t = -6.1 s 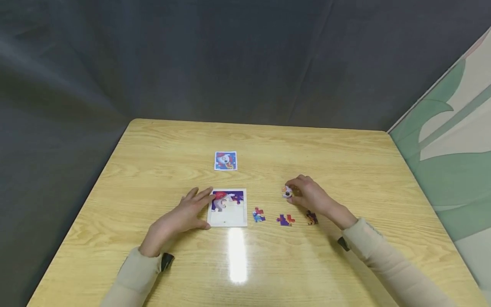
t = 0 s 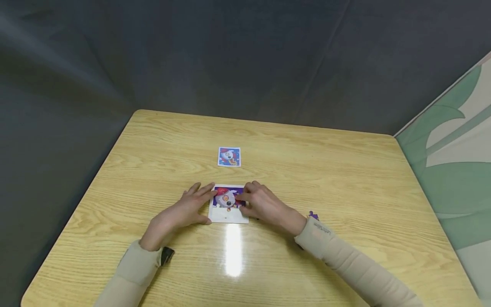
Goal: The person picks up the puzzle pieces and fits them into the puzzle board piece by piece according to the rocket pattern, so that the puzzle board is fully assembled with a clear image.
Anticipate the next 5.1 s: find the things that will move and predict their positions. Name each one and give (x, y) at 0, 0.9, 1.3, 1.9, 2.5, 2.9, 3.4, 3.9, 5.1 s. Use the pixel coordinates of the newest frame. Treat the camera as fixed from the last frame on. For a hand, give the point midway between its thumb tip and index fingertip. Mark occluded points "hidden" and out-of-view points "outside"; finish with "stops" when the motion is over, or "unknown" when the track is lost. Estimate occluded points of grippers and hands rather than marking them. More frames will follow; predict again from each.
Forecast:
blue and red corner puzzle piece: (260, 213) (260, 213) (260, 213) (260, 213) (260, 214) (260, 214) (259, 215) (253, 217) (216, 214)
right hand: (244, 203) (243, 204) (243, 205) (264, 198) (267, 214) (266, 215) (265, 214) (259, 219) (223, 213)

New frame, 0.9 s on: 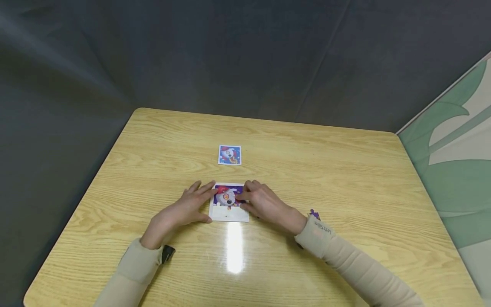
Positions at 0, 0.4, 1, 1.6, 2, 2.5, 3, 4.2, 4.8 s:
blue and red corner puzzle piece: (261, 212) (261, 212) (261, 212) (260, 213) (261, 213) (259, 214) (254, 216) (217, 213) (217, 213)
right hand: (243, 203) (243, 203) (265, 196) (267, 213) (267, 213) (266, 213) (260, 217) (223, 211) (223, 210)

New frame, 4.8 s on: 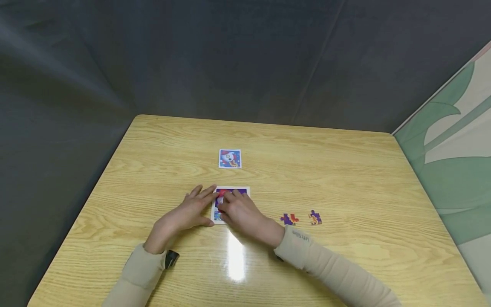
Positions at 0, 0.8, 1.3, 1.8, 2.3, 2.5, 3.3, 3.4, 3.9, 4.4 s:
right hand: (224, 213) (225, 213) (225, 214) (226, 211) (282, 201) (293, 215) (297, 221) (297, 221) (296, 221) (287, 221)

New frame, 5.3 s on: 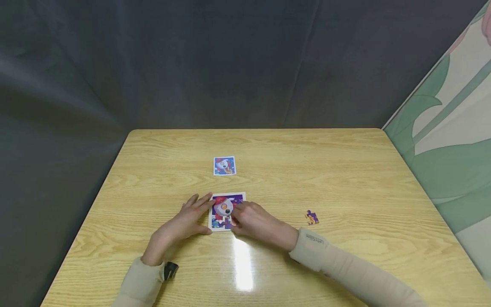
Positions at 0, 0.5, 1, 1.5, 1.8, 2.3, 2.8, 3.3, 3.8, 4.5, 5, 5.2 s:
purple and yellow flame puzzle piece: (311, 217) (311, 217) (311, 217) (311, 217) (311, 217) (312, 218) (312, 219) (312, 219) (297, 217) (240, 219) stops
right hand: (241, 225) (237, 223) (235, 224) (237, 220) (256, 208) (296, 205) (314, 219) (315, 220) (300, 219) (245, 220) stops

